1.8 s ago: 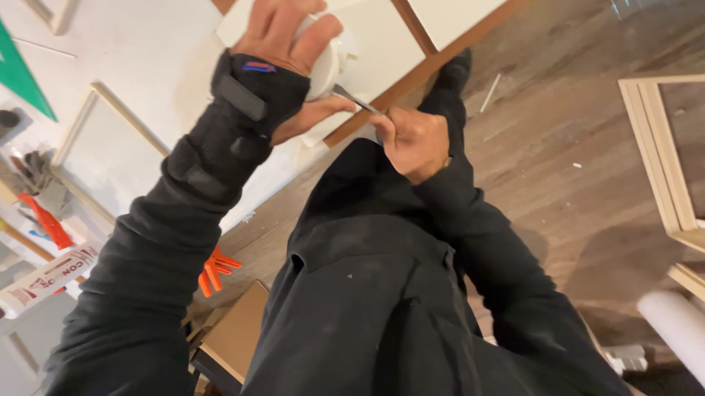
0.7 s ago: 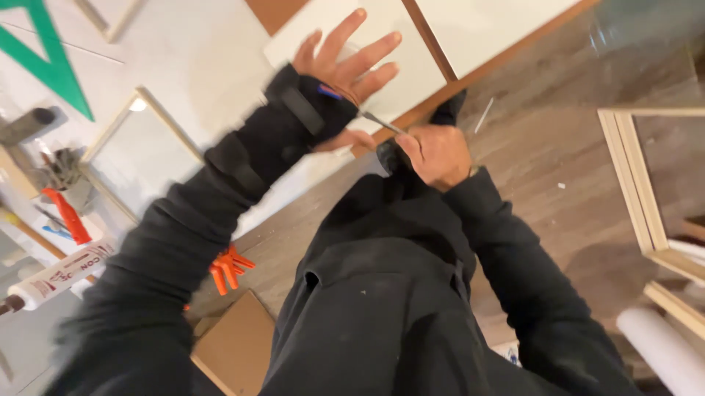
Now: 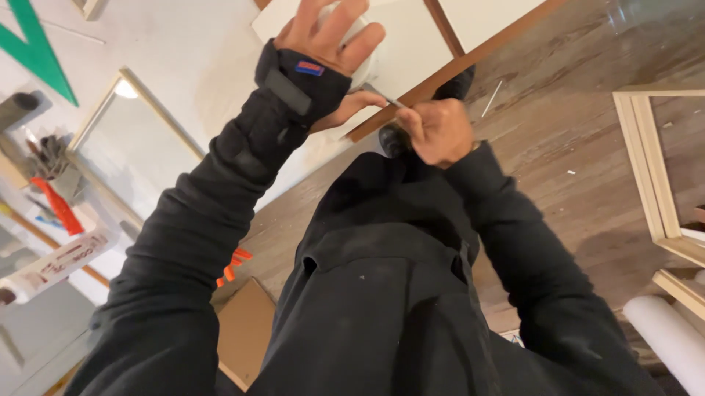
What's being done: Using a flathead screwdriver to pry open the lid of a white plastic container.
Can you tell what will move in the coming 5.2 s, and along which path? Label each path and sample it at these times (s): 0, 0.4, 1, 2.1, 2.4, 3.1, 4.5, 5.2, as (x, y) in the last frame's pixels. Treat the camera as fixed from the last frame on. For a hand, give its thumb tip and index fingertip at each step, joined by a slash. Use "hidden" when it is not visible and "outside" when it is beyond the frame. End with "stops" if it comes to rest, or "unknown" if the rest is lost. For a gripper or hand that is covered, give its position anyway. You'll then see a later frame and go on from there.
flathead screwdriver with black handle: (399, 106) (388, 109) (384, 119) (555, 153) outside outside hidden hidden
white plastic container with lid: (344, 53) (348, 54) (343, 66) (328, 41) (320, 69) (326, 69) (324, 27) (309, 20)
left hand: (376, 106)/(367, 38) (378, 94)/(365, 28) (373, 104)/(361, 42) (367, 91)/(343, 12) (376, 100)/(323, 17) (360, 119)/(332, 27) (334, 67)/(333, 53) unknown
right hand: (399, 116)/(409, 130) (392, 113)/(395, 142) (388, 118)/(394, 157) (533, 148)/(541, 152) outside (402, 99)/outside (324, 62)/(331, 20) (309, 51)/(322, 32)

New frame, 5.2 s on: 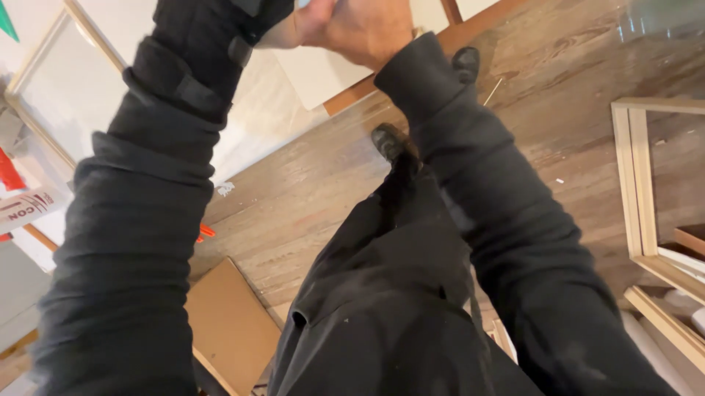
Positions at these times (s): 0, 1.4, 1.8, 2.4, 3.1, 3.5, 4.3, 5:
flathead screwdriver with black handle: hidden hidden hidden (541, 120) (504, 127) (498, 129) (510, 118) (542, 121)
white plastic container with lid: (302, 3) (338, 15) (343, 15) (372, 0) (394, 1) (400, 11) (395, 23) (393, 19)

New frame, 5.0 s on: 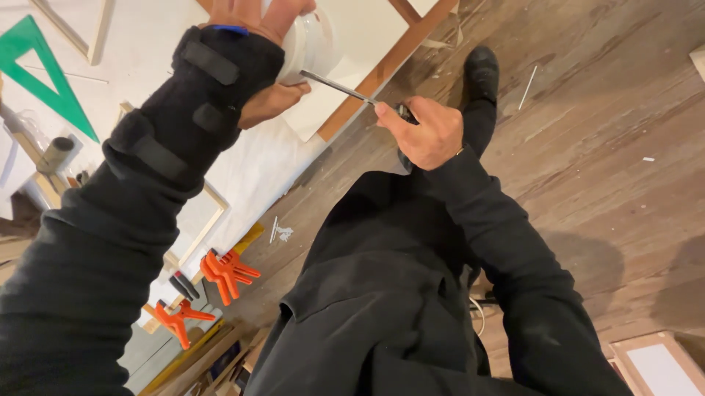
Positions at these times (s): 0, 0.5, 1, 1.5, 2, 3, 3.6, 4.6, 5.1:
flathead screwdriver with black handle: (368, 101) (382, 100) (389, 84) (384, 85) (389, 91) (384, 100) (382, 109) (376, 100) (384, 97)
white plastic container with lid: (304, 46) (305, 29) (312, 27) (314, 31) (318, 44) (311, 38) (312, 42) (300, 36) (316, 35)
left hand: (301, 80)/(306, 2) (315, 72)/(298, 18) (320, 63)/(290, 30) (328, 74)/outside (319, 79)/outside (313, 84)/outside (307, 85)/outside (296, 86)/(291, 36) (295, 74)/outside
right hand: (382, 118)/(378, 103) (402, 128)/(394, 104) (414, 109)/(404, 88) (397, 114)/(395, 95) (403, 120)/(398, 100) (409, 130)/(401, 102) (405, 139)/(391, 115) (401, 117)/(385, 98) (403, 124)/(393, 104)

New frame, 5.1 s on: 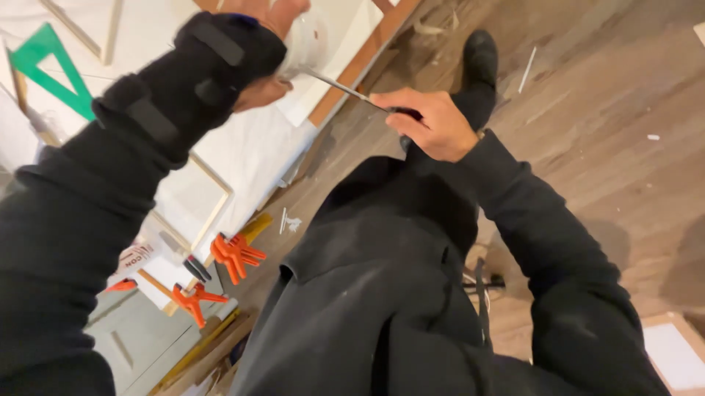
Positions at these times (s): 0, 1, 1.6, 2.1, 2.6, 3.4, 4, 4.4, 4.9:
flathead screwdriver with black handle: (368, 100) (350, 117) (383, 99) (382, 95) (364, 108) (412, 84) (382, 114) (398, 92) (382, 93)
white plastic container with lid: (301, 46) hidden (302, 44) (304, 44) (305, 47) (321, 48) (325, 52) (313, 44) (303, 41)
right hand: (388, 125)/(377, 106) (368, 137)/(356, 131) (404, 114)/(396, 99) (393, 108)/(399, 106) (376, 125)/(373, 137) (416, 90)/(439, 88) (391, 122)/(399, 144) (405, 97)/(430, 103) (382, 108)/(408, 115)

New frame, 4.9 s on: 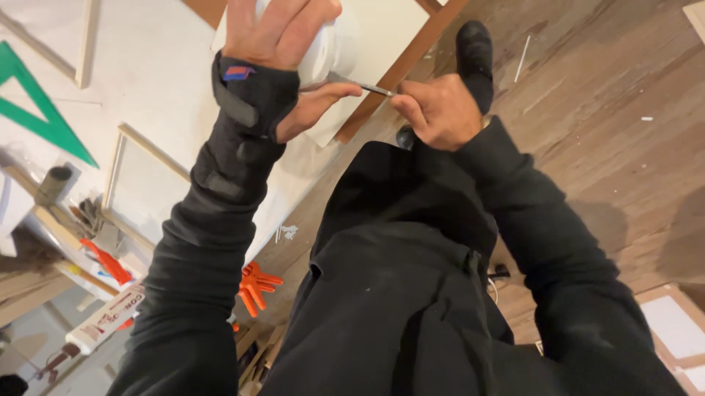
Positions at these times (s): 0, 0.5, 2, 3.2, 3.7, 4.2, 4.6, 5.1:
flathead screwdriver with black handle: (389, 93) (380, 119) (408, 90) (364, 118) (412, 86) (400, 98) (377, 118) (425, 88)
white plastic container with lid: (319, 47) (322, 64) (308, 49) (310, 57) (311, 51) (322, 60) (328, 65) (328, 64)
left hand: (358, 91)/(332, 12) (351, 118)/(337, 35) (359, 98)/(337, 22) (361, 98)/(330, 22) (369, 95)/(341, 6) (360, 106)/(339, 18) (365, 104)/(343, 20) (346, 98)/(334, 32)
right hand: (391, 108)/(415, 114) (384, 129)/(392, 149) (411, 98)/(438, 105) (370, 130)/(369, 161) (414, 92)/(445, 91) (402, 105)/(428, 105) (376, 130)/(377, 157) (420, 91)/(458, 96)

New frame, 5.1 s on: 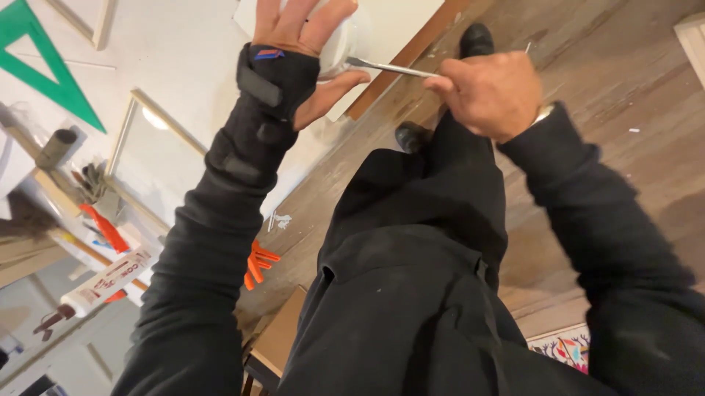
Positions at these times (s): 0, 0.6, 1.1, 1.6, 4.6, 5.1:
flathead screwdriver with black handle: (430, 75) (390, 95) (477, 36) hidden hidden hidden
left hand: (351, 79)/(344, 8) (355, 71)/(342, 8) (352, 84)/(341, 13) (389, 77)/outside unknown
right hand: (425, 78)/(462, 85) (397, 101)/(405, 128) (470, 61)/(487, 59) outside (325, 59)/(337, 22) unknown

